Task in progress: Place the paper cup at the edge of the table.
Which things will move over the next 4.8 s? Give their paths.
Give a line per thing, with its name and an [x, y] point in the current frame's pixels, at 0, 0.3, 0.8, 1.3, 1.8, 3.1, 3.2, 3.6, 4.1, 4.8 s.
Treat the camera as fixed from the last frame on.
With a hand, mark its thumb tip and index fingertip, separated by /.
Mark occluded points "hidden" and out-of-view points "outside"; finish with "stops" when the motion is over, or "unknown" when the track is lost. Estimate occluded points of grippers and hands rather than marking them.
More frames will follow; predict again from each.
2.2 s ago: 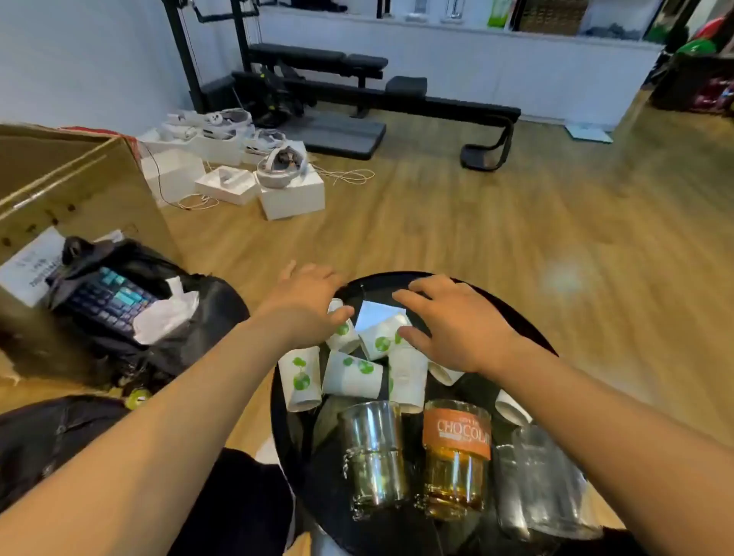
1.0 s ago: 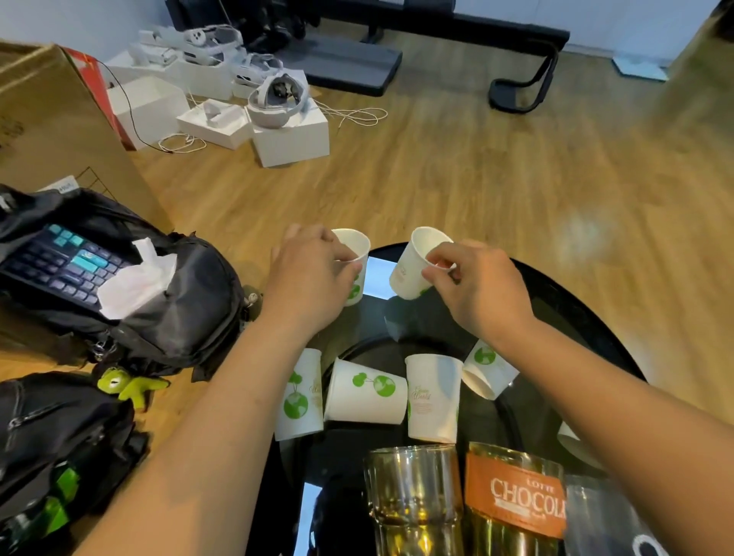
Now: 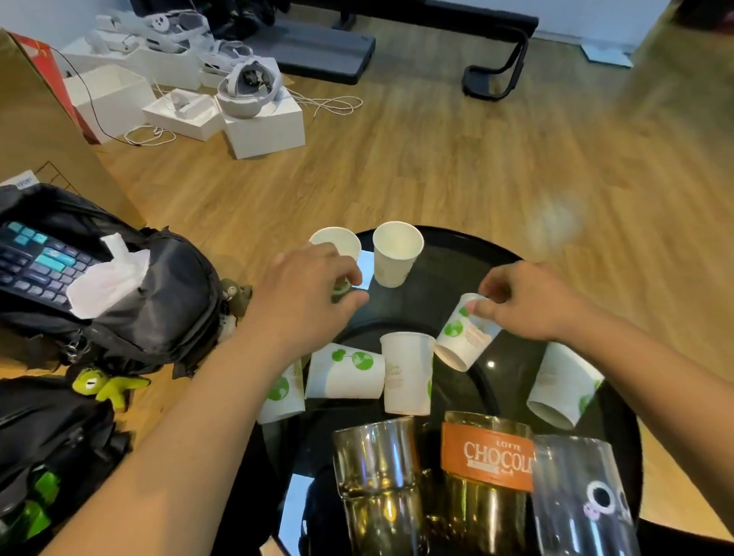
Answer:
white paper cup with green print: [468, 332] [479, 342] [479, 339] [463, 261] stops
white paper cup with green print: [564, 386] [564, 386] [564, 386] [564, 386] [564, 386] [528, 283] stops
white paper cup with green print: [407, 373] [407, 373] [407, 373] [407, 373] [407, 373] [407, 373] [407, 373] [407, 373] [417, 376] [378, 296]
left hand: [367, 287]/[359, 282] [378, 281]/[377, 289] [498, 337]/[497, 301] [456, 267]/[459, 261] [489, 262]/[486, 229] [539, 322]/[526, 272] [537, 328]/[525, 272] [464, 279]/[458, 271] [403, 348]/[400, 337] [359, 306]/[363, 296]
right hand: [465, 305]/[478, 296] [484, 310]/[491, 300] [485, 308]/[491, 315] [476, 271]/[471, 267] [537, 275]/[539, 255] [548, 301]/[551, 283] [547, 302]/[551, 283] [549, 287]/[555, 259] [401, 359]/[416, 339] [366, 315]/[382, 262]

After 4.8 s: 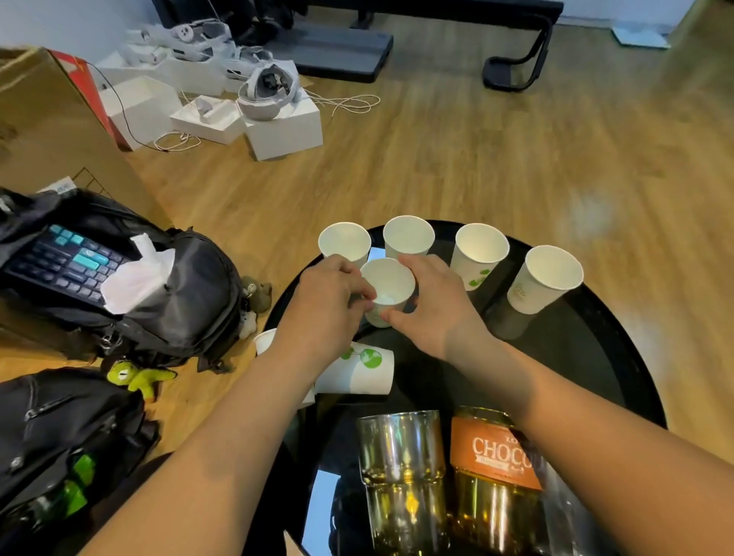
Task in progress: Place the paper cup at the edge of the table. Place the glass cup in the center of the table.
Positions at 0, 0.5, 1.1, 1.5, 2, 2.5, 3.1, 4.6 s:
white paper cup with green print: [356, 369] [356, 369] [329, 367] [339, 349] [342, 346] [338, 352] stops
white paper cup with green print: [270, 344] [270, 344] [251, 367] [284, 329] [289, 314] [284, 315] stops
ribbed olive-tinted glass: [404, 481] [404, 481] [404, 481] [404, 481] [404, 481] [404, 481] [400, 480] [310, 451]
left hand: [367, 300]/[371, 290] [301, 294]/[310, 277] [274, 345]/[259, 348] [306, 347]/[295, 331] [290, 341]/[279, 299] [290, 344]/[277, 309] [376, 438]/[344, 437] [302, 511]/[270, 497]
right hand: [375, 309]/[391, 256] [374, 309]/[387, 246] [330, 377]/[310, 328] [329, 372]/[334, 290] [330, 375]/[341, 297] [320, 378]/[344, 301] [385, 426]/[407, 412] [281, 531]/[313, 448]

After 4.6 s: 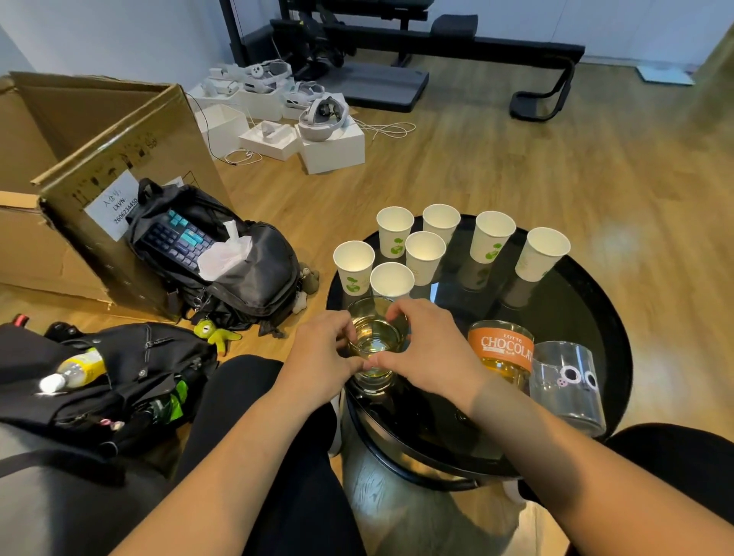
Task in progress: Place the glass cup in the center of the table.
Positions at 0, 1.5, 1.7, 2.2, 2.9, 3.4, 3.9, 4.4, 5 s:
amber glass with orange Chocolat label: [500, 353] [484, 348] [463, 357] [447, 364] stops
clear glass with cartoon eyes: [568, 386] [568, 386] [568, 386] [568, 386] [588, 394] [579, 368] [556, 382] stops
left hand: [371, 365]/[356, 345] [508, 378]/[462, 325] [488, 405]/[449, 334] [465, 414]/[429, 340] [604, 407]/[553, 369] [605, 388]/[544, 333] [551, 420]/[528, 360] [553, 428]/[520, 339] [558, 408]/[550, 325]
right hand: [364, 360]/[382, 319] [495, 345]/[513, 327] [473, 390]/[493, 363] [459, 403]/[479, 380] [586, 361]/[614, 344] [584, 358]/[603, 327] [558, 425]/[560, 354] [549, 418]/[554, 351] [545, 420]/[553, 342]

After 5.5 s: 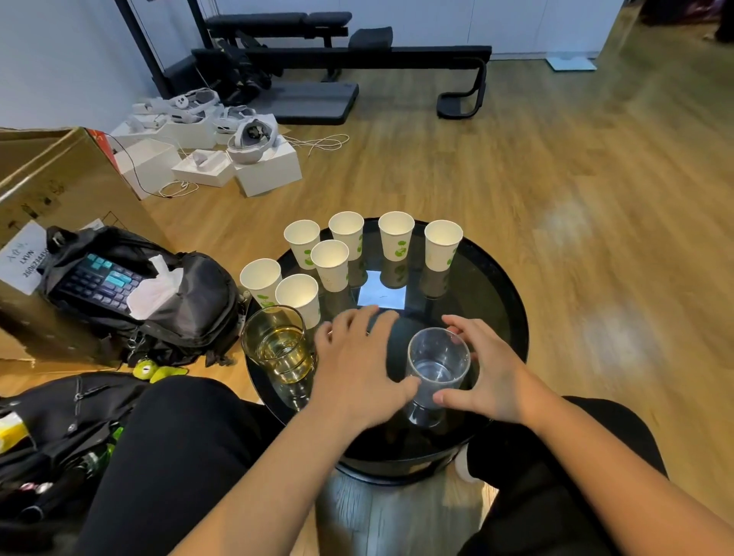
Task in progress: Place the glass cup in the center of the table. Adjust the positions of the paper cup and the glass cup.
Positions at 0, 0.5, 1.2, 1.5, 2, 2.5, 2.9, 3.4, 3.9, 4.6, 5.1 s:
ribbed olive-tinted glass: [278, 343] [278, 343] [278, 343] [278, 343] [278, 343] [278, 343] [279, 346] [323, 339] [421, 324] [425, 316] [427, 315]
amber glass with orange Chocolat label: [367, 353] [384, 340] [407, 285] [409, 277] [409, 276] [394, 276] stops
clear glass with cartoon eyes: [437, 366] [442, 337] [448, 288] [447, 286] [446, 284] stops
left hand: [420, 375]/[396, 306] [394, 369]/[377, 293] [416, 310]/[401, 247] [416, 302]/[403, 240] [418, 302]/[410, 235] [254, 286]/[252, 286] [245, 329]/[261, 328] [300, 352]/[310, 319] [409, 347]/[407, 306] [412, 347]/[408, 294] [260, 304]/[258, 280]
right hand: [430, 400]/[441, 315] [433, 360]/[448, 295] [441, 304]/[456, 253] [439, 302]/[454, 249] [436, 301]/[458, 240] [357, 325]/[364, 276] [269, 370]/[286, 318] [320, 365]/[335, 306] [419, 352]/[439, 303] [425, 339]/[448, 288] [337, 313]/[345, 277]

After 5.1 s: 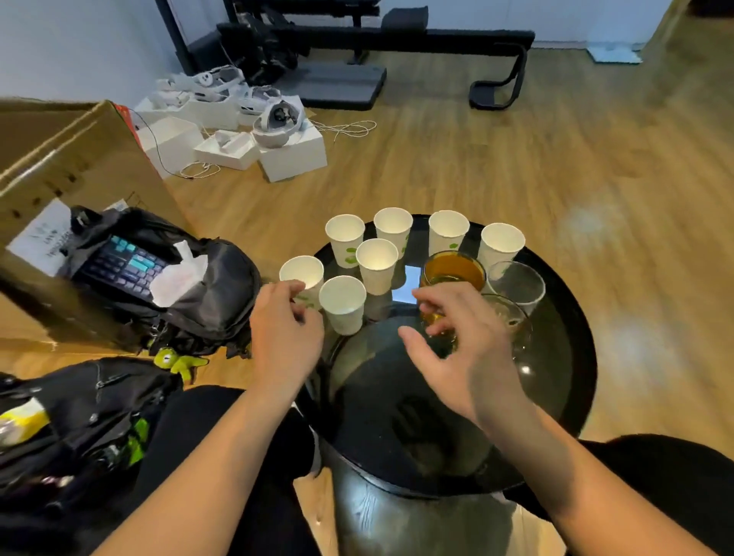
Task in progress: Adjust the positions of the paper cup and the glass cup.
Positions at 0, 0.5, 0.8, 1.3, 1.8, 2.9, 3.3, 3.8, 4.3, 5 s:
white paper cup with green print: [343, 303] [346, 305] [399, 324] [429, 327] [423, 333] [425, 327] stops
white paper cup with green print: [303, 279] [303, 279] [303, 279] [303, 279] [303, 279] [313, 283] [400, 383] [451, 380] stops
left hand: [305, 309]/[304, 282] [332, 346]/[336, 305] [373, 357]/[381, 318] [394, 368]/[410, 324] [394, 365]/[404, 319] [286, 311]/[293, 275] [359, 413]/[379, 380] [413, 418]/[436, 375] [408, 408]/[428, 361] [483, 226]/[479, 216]
right hand: [403, 330]/[414, 289] [342, 342]/[359, 300] [386, 370]/[416, 324] [412, 382]/[441, 340] [412, 382]/[438, 346] [308, 325]/[326, 280] [406, 444]/[419, 383] [462, 430]/[469, 376] [482, 419]/[485, 380] [541, 221]/[532, 237]

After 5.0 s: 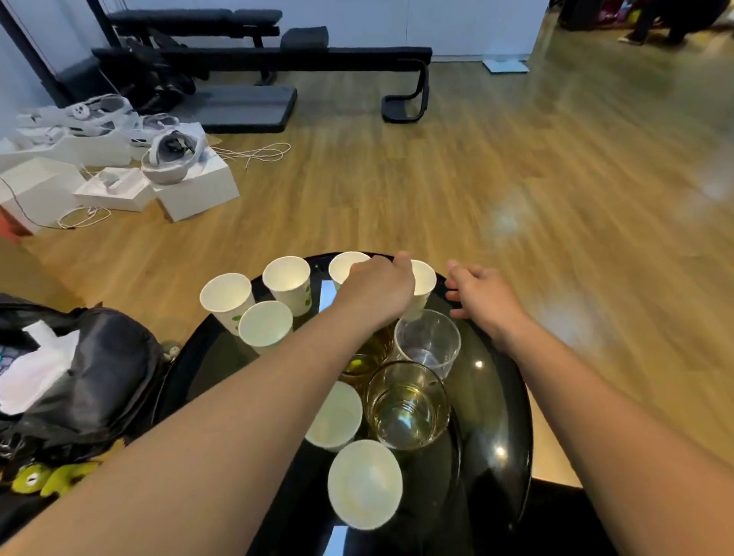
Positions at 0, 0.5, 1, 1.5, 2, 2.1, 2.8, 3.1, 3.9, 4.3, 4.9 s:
white paper cup with green print: [347, 267] [347, 267] [347, 267] [347, 267] [347, 267] [347, 267] [347, 267] [347, 267] [347, 267] [347, 267] [316, 317]
white paper cup with green print: [420, 287] [438, 276] [485, 485] [425, 491] [430, 494] stops
white paper cup with green print: [266, 327] [266, 327] [266, 327] [266, 327] [266, 327] [266, 327] [269, 332] [271, 332] [293, 371] stops
left hand: [385, 275]/[381, 260] [420, 236]/[418, 263] outside outside outside/[352, 547] outside/[352, 550] [257, 363]/[244, 333] [251, 365]/[247, 327] [247, 399]/[266, 371] [298, 267]/[310, 288] [268, 282]/[280, 300]
right hand: [447, 258]/[442, 275] [473, 254]/[454, 268] [555, 471]/[514, 488] [488, 477]/[455, 494] [482, 473]/[454, 487] [480, 473]/[453, 488] [299, 272]/[296, 286] [275, 297]/[288, 306] [273, 274]/[306, 314] [351, 223]/[364, 249] [321, 253]/[332, 303]

